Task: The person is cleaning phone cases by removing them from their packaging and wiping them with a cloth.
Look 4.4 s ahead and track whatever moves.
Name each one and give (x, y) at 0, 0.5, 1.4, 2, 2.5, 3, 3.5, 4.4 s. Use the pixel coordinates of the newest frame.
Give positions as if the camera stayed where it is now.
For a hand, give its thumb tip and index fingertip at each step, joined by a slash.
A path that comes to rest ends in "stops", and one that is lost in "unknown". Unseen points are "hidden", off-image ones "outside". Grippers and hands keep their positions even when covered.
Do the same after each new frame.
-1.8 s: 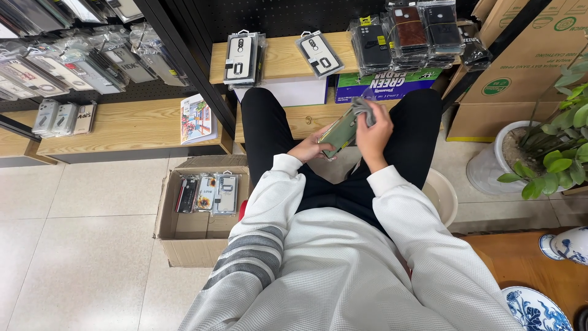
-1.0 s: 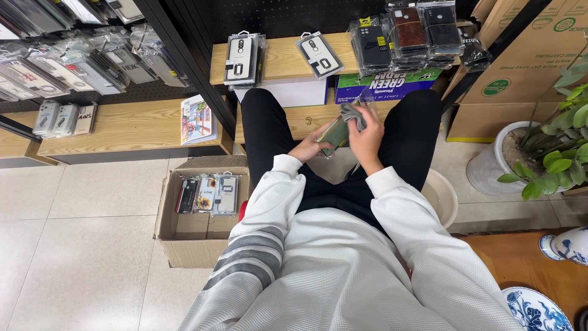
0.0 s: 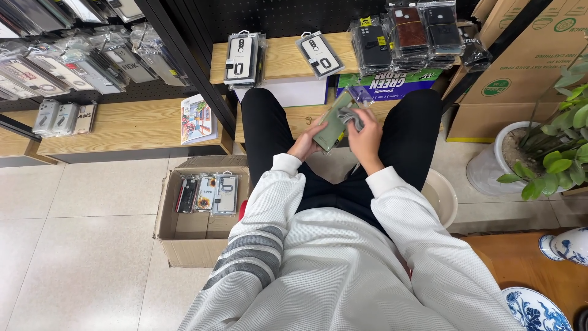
green phone case in plastic sleeve: (334, 122) (333, 117) (320, 109) (330, 113) (321, 108) (341, 99) (252, 52) (239, 61)
grey cleaning cloth: (351, 119) (339, 129) (337, 132) (365, 120) (340, 143) (348, 140) (345, 139) (342, 139)
left hand: (329, 121)/(329, 111) (326, 117)/(325, 110) (309, 110)/(309, 102) (317, 114)/(320, 108) (315, 109)/(311, 100) (323, 119)/(321, 119) (248, 76)/(253, 81) (298, 73)/(294, 84)
right hand: (352, 119)/(349, 110) (336, 129)/(332, 117) (333, 132)/(327, 121) (364, 111)/(370, 102) (325, 124)/(328, 121) (337, 116)/(340, 117) (335, 120)/(337, 117) (335, 123)/(335, 120)

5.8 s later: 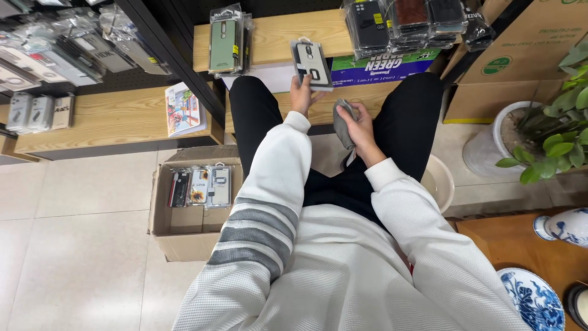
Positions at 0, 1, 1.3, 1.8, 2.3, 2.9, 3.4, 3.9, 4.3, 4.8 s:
white phone case in retail box: (311, 65) (312, 92) (331, 101) (319, 92) (329, 101) (338, 109) (318, 98) (342, 117) (324, 109) (342, 127)
grey cleaning cloth: (345, 124) (332, 117) (350, 108) (337, 115) (348, 110) (360, 106) (329, 125) (363, 105) (325, 132) (360, 104)
left hand: (313, 72)/(311, 76) (311, 107)/(303, 93) (324, 118)/(320, 101) (314, 112)/(307, 95) (322, 119)/(320, 104) (328, 125)/(328, 107) (315, 102)/(313, 98) (325, 112)/(330, 119) (303, 100)/(312, 107) (331, 111)/(331, 118)
right hand: (337, 106)/(344, 104) (329, 117)/(324, 109) (346, 106)/(343, 97) (332, 115)/(328, 107) (339, 111)/(338, 101) (352, 103)/(353, 94) (322, 128)/(316, 120) (355, 103)/(356, 93) (317, 134)/(311, 126) (354, 103)/(353, 95)

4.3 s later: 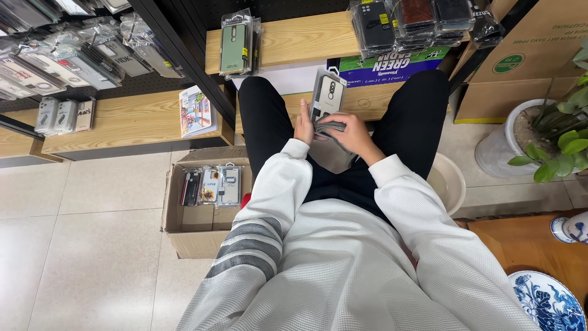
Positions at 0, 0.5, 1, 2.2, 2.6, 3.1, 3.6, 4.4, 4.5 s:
white phone case in retail box: (328, 102) (347, 121) (335, 110) (349, 116) (343, 109) (342, 103) (331, 97) (339, 102) (342, 106)
grey cleaning cloth: (332, 128) (366, 100) (333, 127) (369, 101) (346, 113) (356, 106) (344, 118) (366, 104) (373, 100)
left hand: (308, 94)/(318, 103) (336, 107)/(338, 115) (323, 92)/(330, 112) (332, 110)/(341, 123) (334, 104)/(339, 121) (329, 102)/(340, 120) (316, 99)/(328, 114) (325, 104)/(328, 112) (329, 107)/(332, 117)
right hand: (323, 130)/(318, 122) (360, 99)/(359, 91) (328, 128)/(321, 121) (360, 98)/(361, 89) (339, 115)/(334, 105) (347, 105)/(345, 95) (336, 118)/(331, 110) (357, 89)/(361, 83) (371, 84)/(375, 78)

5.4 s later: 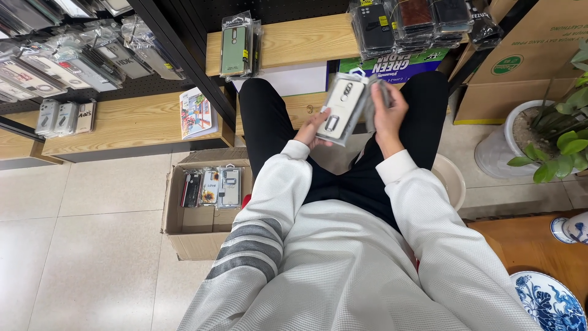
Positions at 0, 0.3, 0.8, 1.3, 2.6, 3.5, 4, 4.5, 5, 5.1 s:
white phone case in retail box: (344, 109) (343, 108) (335, 103) (341, 114) (346, 108) (306, 96) (306, 92) (324, 95) (336, 115) (334, 111)
grey cleaning cloth: (377, 99) (372, 104) (337, 128) (350, 114) (358, 111) (331, 127) (336, 123) (342, 119) (355, 110) (347, 115)
left hand: (329, 109)/(333, 115) (332, 109)/(334, 111) (314, 102)/(329, 108) (339, 112)/(341, 117) (339, 113)/(343, 104) (289, 99)/(312, 96) (291, 94)/(316, 94) (327, 111)/(321, 98) (335, 135)/(338, 120) (332, 133)/(336, 121)
right hand: (372, 84)/(378, 81) (365, 90)/(369, 86) (328, 126)/(323, 117) (340, 112)/(339, 103) (347, 100)/(351, 92) (330, 127)/(321, 123) (330, 122)/(326, 115) (332, 117)/(333, 109) (345, 105)/(345, 98) (336, 113)/(336, 106)

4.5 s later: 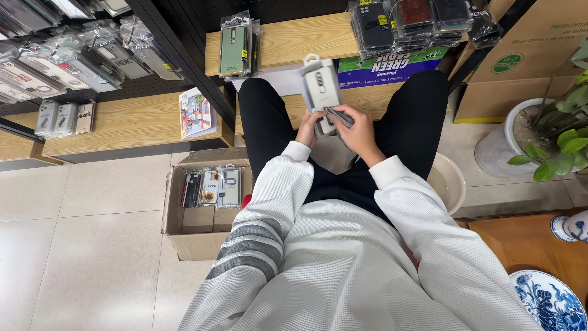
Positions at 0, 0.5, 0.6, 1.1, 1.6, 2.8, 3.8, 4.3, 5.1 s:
white phone case in retail box: (322, 95) (335, 114) (333, 110) (338, 112) (343, 111) (334, 120) (332, 131) (311, 114) (306, 114)
grey cleaning cloth: (341, 118) (354, 109) (346, 114) (367, 105) (371, 104) (354, 128) (352, 110) (327, 135) (328, 134)
left hand: (326, 110)/(320, 98) (334, 134)/(337, 119) (331, 132)/(335, 120) (330, 132)/(337, 120) (327, 129)/(346, 105) (331, 112)/(320, 100) (333, 109)/(342, 116) (298, 96)/(314, 98) (296, 95)/(301, 93)
right hand: (331, 116)/(332, 108) (344, 104)/(343, 97) (335, 113)/(335, 105) (361, 93)/(362, 89) (369, 91)/(370, 88) (344, 104)/(342, 103) (343, 108)/(343, 100) (317, 139)/(312, 131) (319, 140)/(315, 132)

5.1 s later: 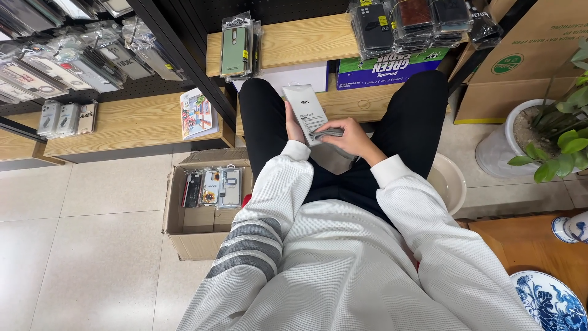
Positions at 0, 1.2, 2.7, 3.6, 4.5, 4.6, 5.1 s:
white phone case in retail box: (307, 114) (318, 114) (315, 114) (309, 112) (322, 116) (314, 113) (309, 110)
grey cleaning cloth: (329, 133) (337, 125) (343, 122) (340, 124) (350, 114) (347, 119) (348, 128)
left hand: (297, 95)/(302, 93) (303, 95)/(312, 95) (299, 97)/(309, 94) (291, 99)/(298, 93) (305, 99)/(312, 94) (298, 99)/(307, 94) (286, 101)/(302, 95)
right hand: (320, 140)/(315, 132) (328, 127)/(325, 119) (333, 122)/(329, 113) (330, 126)/(326, 117) (338, 114)/(338, 106) (334, 119)/(334, 111) (333, 119)/(332, 110)

